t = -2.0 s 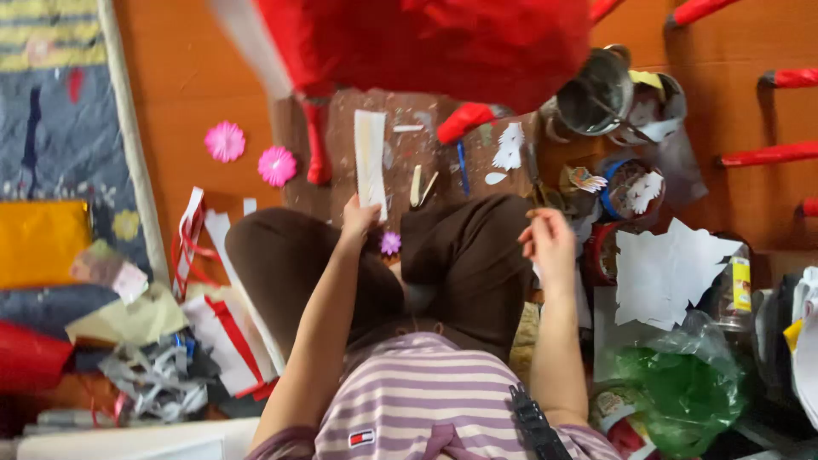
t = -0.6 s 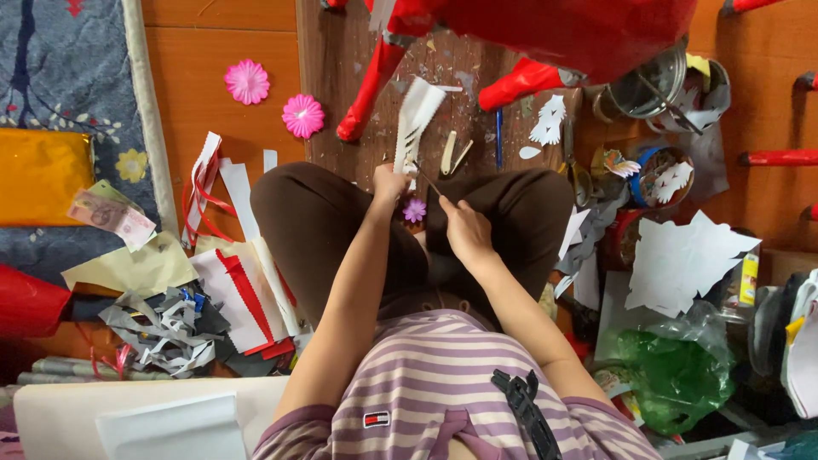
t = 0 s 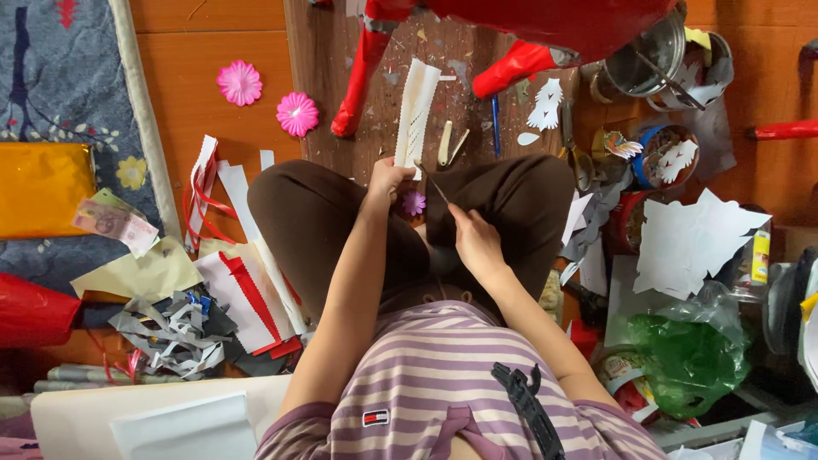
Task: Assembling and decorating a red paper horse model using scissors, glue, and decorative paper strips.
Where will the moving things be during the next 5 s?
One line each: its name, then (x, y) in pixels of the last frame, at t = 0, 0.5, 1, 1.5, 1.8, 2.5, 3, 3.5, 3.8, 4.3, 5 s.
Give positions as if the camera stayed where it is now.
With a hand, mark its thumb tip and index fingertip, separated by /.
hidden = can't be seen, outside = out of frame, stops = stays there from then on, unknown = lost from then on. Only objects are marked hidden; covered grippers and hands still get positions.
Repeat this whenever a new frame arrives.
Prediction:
yellow paper mane strip with white back: (415, 112) (413, 122) (419, 120) (421, 120) (418, 120) (415, 110) (412, 119) (410, 147) (433, 216) (465, 137) hidden
wooden glue applicator stick: (436, 188) (451, 177) (427, 130) (436, 91) (425, 159) (440, 198) (643, 83) hidden hidden hidden hidden
left hand: (416, 168)/(410, 160) (415, 174)/(410, 158) (412, 164)/(410, 159) (409, 164)/(405, 155) (408, 164)/(409, 151) (405, 155)/(405, 146) (403, 169)/(404, 150) (389, 163)/(391, 158) (405, 242)/(399, 160) (321, 176)/(324, 164) unknown
right hand: (461, 222)/(451, 206) (477, 222)/(467, 203) (449, 177)/(437, 150) (453, 134)/(444, 122) (448, 203)/(439, 176) (467, 236)/(453, 217) (629, 129)/(641, 114) (413, 170)/(410, 163) (447, 224)/(447, 219) (649, 131)/(645, 130) unknown

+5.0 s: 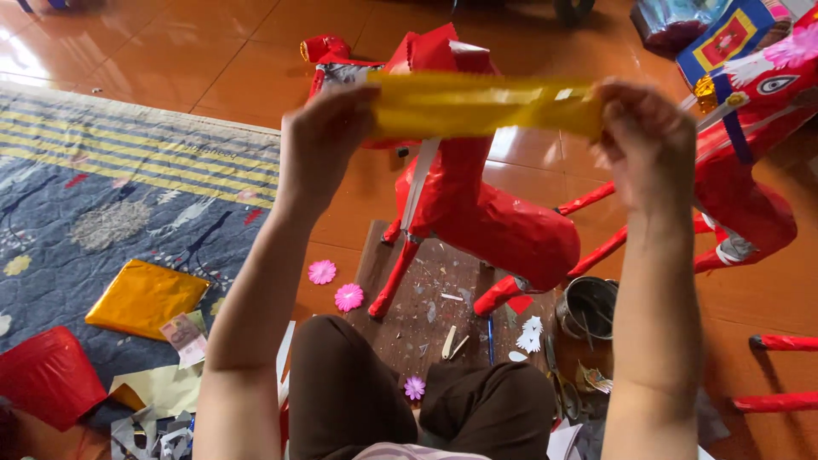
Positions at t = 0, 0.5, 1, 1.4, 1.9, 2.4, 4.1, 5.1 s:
yellow paper mane strip with white back: (483, 106) (528, 29) (527, 37) (522, 48) (511, 55) (493, 63) (496, 71) (506, 83)
left hand: (370, 115)/(376, 95) (431, 22)/(442, 0) (441, 32)/(440, 23) (441, 40)/(440, 35) (435, 39)/(433, 41) (436, 40)/(433, 42) (427, 47)/(425, 47) (425, 51)/(417, 48)
right hand: (604, 106)/(604, 88) (626, 40)/(630, 16) (620, 37)/(620, 18) (599, 64)/(604, 51) (585, 75)/(585, 67) (541, 118)/(537, 114) (508, 138)/(525, 106) (518, 120)/(539, 92)

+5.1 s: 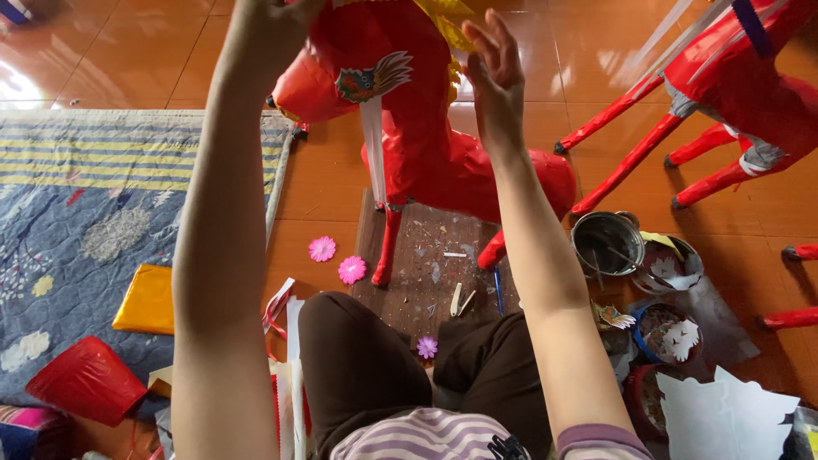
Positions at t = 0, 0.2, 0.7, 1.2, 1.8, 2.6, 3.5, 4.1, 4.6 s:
red paper horse being decorated: (441, 166) (441, 166) (441, 166) (441, 166) (458, 153) (411, 137) (457, 180) stops
yellow paper mane strip with white back: (441, 13) (437, 10) (453, 45) hidden hidden hidden hidden (508, 74) (508, 74)
wooden glue applicator stick: (597, 266) (597, 266) (597, 266) (597, 266) (597, 266) (597, 266) (599, 265) (601, 265) (578, 262)
left hand: outside outside/(336, 2) (316, 11)/(313, 3) (356, 244)/(355, 236) (418, 272)/(416, 267) (365, 265)/(356, 253) (406, 279)/(396, 269) (372, 282)/(372, 271) (389, 287)/(378, 279)
right hand: (468, 55)/(489, 15) (450, 57)/(468, 18) (454, 101)/(461, 77) (460, 284)/(460, 277) (375, 227)/(399, 199) (451, 192)/(458, 182) (531, 210)/(531, 198) (604, 278)/(602, 271) (584, 278)/(577, 275)

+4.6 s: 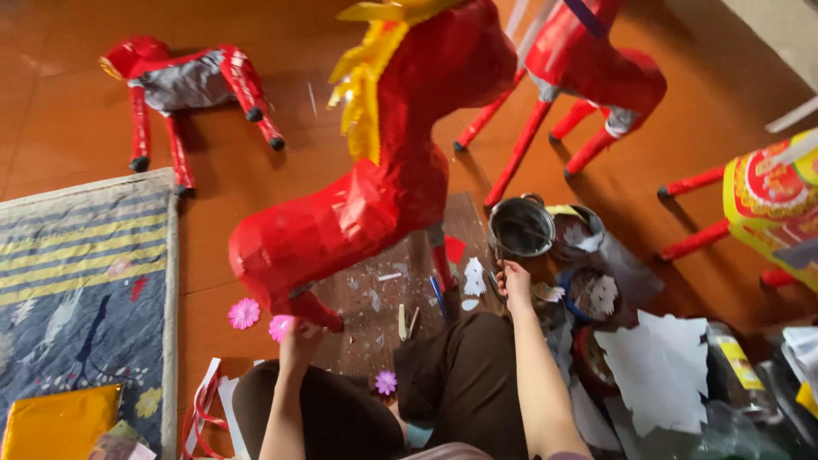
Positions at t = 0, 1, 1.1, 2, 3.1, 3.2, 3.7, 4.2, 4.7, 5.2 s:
wooden glue applicator stick: (497, 249) (468, 159) (459, 145) (450, 298) (454, 302) (456, 302) (477, 298) (383, 316) (192, 335) (241, 301)
red fringed paper tail strip: (204, 415) (204, 415) (204, 415) (192, 418) (185, 428) (179, 429) (174, 396) (119, 382) (253, 390) (277, 349)
red paper strip with white back: (207, 386) (207, 386) (207, 386) (206, 384) (199, 435) (195, 437) (207, 400) (153, 381) (281, 408) (205, 393)
left hand: (325, 329)/(311, 325) (333, 317)/(322, 316) (332, 318)/(321, 316) (204, 382)/(203, 380) (189, 380)/(192, 375) (181, 375)/(185, 375) (150, 379)/(144, 386) (103, 386)/(102, 378) (216, 388)/(214, 373) (101, 426)/(58, 410)
right hand: (507, 262)/(500, 261) (478, 219)/(473, 205) (474, 209)/(475, 197) (478, 327)/(477, 323) (482, 327)/(480, 325) (483, 327)/(482, 325) (496, 330)/(491, 326) (412, 347)/(409, 342) (241, 382)/(243, 370) (272, 342)/(274, 332)

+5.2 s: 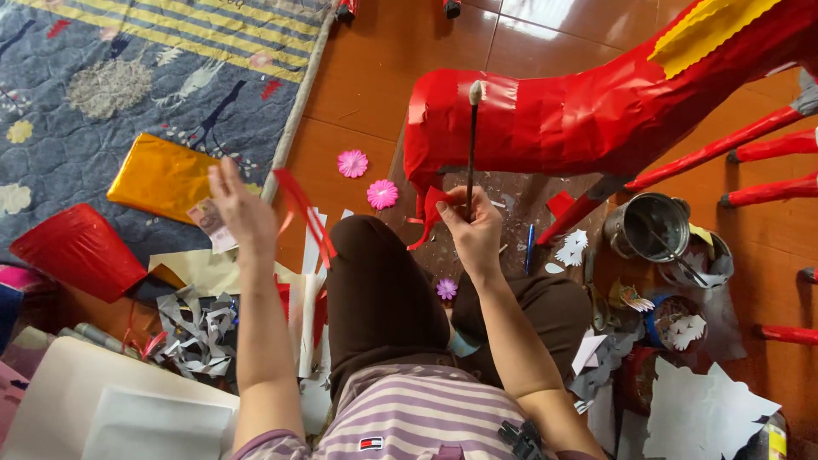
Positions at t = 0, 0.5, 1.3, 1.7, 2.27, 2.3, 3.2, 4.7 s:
red paper horse being decorated: (601, 118) (601, 118) (601, 118) (601, 118) (601, 118) (601, 118) (660, 142) (692, 139)
wooden glue applicator stick: (472, 151) (440, 172) (473, 241) (648, 251) (647, 244) stops
red fringed paper tail strip: (431, 213) (422, 212) (471, 224) (449, 223) (377, 213) (375, 211) (471, 183) (506, 269)
left hand: (251, 195)/(232, 160) (419, 205)/(424, 188) (465, 219)/(472, 191) (437, 222)/(437, 198) (358, 206)/(349, 186) (356, 206)/(347, 186) (463, 176)/(467, 156) (584, 255)/(606, 196)
right hand: (439, 204)/(446, 197) (456, 225)/(449, 213) (519, 278)/(514, 263) (653, 282)/(657, 270) (470, 244)/(472, 229) (458, 237)/(464, 215) (457, 266)/(466, 251) (514, 289)/(522, 256)

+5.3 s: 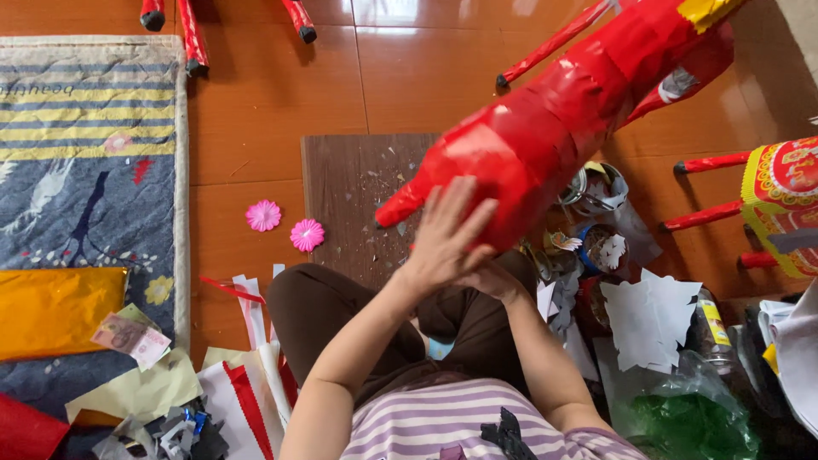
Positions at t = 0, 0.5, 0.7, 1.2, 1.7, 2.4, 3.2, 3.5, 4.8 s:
red paper horse being decorated: (562, 115) (486, 120) (441, 124) (425, 127) (436, 123) (426, 104) stops
red paper strip with white back: (234, 290) (234, 290) (234, 290) (234, 290) (234, 290) (234, 290) (219, 306) (128, 313) (207, 329)
left hand: (484, 244)/(489, 200) (369, 240)/(351, 216) (352, 233)/(336, 217) (351, 223)/(336, 216) (356, 219)/(341, 210) (207, 315)/(205, 321) (196, 309)/(186, 299) (164, 308)/(147, 304) (332, 226)/(327, 223)
right hand: (447, 273)/(439, 256) (374, 256)/(371, 237) (456, 228)/(461, 224) (474, 192)/(485, 178) (473, 193)/(493, 175) (495, 245)/(496, 243) (498, 242)/(497, 242) (497, 242)/(495, 240) (471, 227)/(469, 221)

